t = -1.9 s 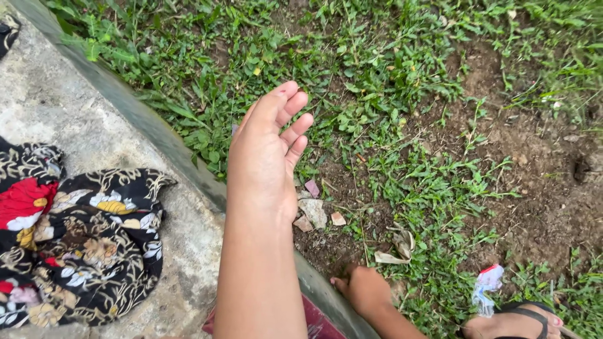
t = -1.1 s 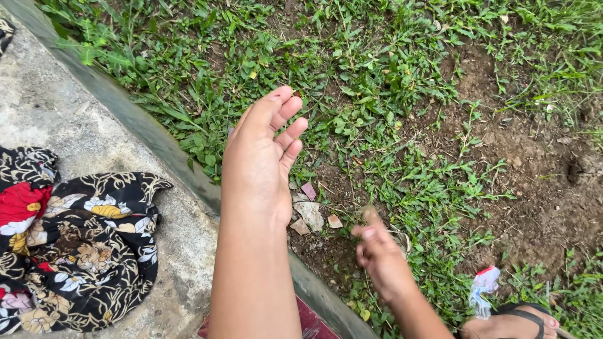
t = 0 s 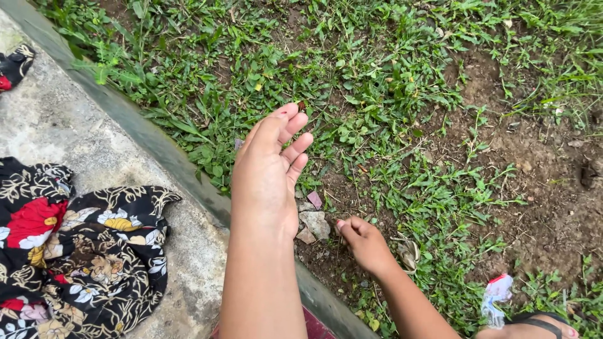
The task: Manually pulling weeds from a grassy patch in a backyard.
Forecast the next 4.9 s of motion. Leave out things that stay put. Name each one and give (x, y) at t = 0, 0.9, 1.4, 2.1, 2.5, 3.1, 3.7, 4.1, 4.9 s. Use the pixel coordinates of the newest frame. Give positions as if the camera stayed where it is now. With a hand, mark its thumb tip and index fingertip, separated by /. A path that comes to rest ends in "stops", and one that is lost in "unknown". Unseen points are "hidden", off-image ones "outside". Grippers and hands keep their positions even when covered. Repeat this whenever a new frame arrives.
left hand: (279, 117)/(292, 106) (282, 101)/(293, 95) (293, 113)/(300, 111) (372, 103)/(366, 99) (394, 88)/(389, 79) (351, 144)/(353, 139) (276, 117)/(287, 117) (291, 121)/(301, 121) (309, 129)/(315, 133)
right hand: (340, 224)/(344, 238) (547, 163)/(543, 172) (548, 164)/(539, 128) (453, 191)/(467, 184) (461, 175)/(457, 175) (488, 122)/(490, 137) (442, 150)/(446, 138) (422, 179)/(414, 155) (409, 189)/(414, 186)

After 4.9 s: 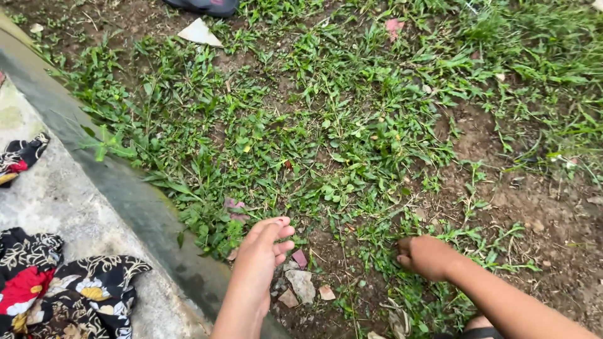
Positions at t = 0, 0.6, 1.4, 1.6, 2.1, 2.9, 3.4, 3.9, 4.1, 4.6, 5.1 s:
small green grass tuft: (399, 252) (391, 260) (416, 231) (438, 234) hidden hidden hidden hidden hidden hidden hidden
right hand: (399, 261)/(406, 257) (386, 266)/(400, 267) (420, 224)/(425, 226) (444, 230)/(452, 232) (413, 232)/(428, 227) (416, 222)/(424, 220) (478, 181)/(515, 147) (487, 207)/(481, 229) (455, 239)/(468, 216) (420, 234)/(421, 222) (414, 218)/(416, 209)

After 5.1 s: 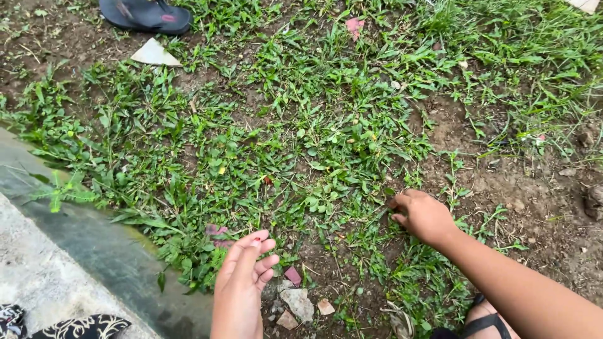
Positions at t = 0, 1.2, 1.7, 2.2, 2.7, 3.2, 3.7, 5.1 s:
right hand: (393, 218)/(394, 208) (398, 224)/(393, 214) (403, 225)/(402, 223) (394, 208)/(387, 192) (390, 235)/(393, 227) (393, 227)/(390, 224) (344, 233)/(353, 233) (377, 176)/(399, 135)

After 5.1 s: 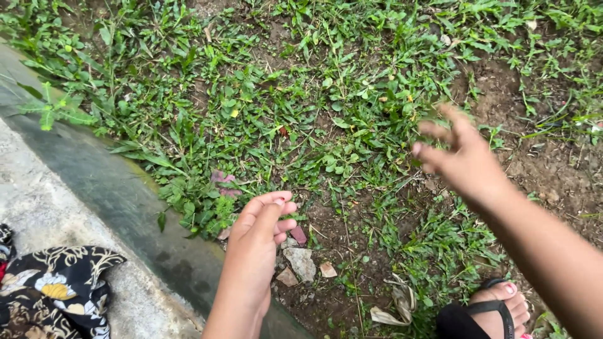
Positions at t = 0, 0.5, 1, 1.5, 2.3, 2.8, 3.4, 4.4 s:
leafy green weed clump: hidden (383, 210) (383, 210) (381, 219) (444, 209) (402, 110) stops
right hand: (422, 141)/(456, 98) (377, 233)/(384, 225) (386, 214)/(386, 217) (374, 238)/(384, 238) (406, 163)/(407, 173) (384, 207)/(378, 192) (377, 202)/(381, 197) (380, 211)/(377, 194)

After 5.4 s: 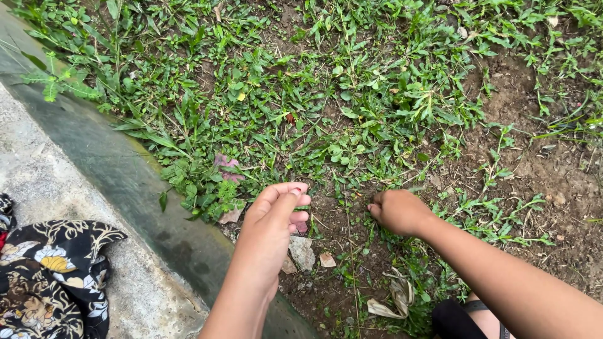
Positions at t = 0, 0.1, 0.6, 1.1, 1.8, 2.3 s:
right hand: (369, 207)/(381, 214) (370, 207)/(382, 217) (346, 275)/(356, 277) (399, 202)/(396, 193) (383, 210)/(400, 210) (404, 188)/(395, 192)

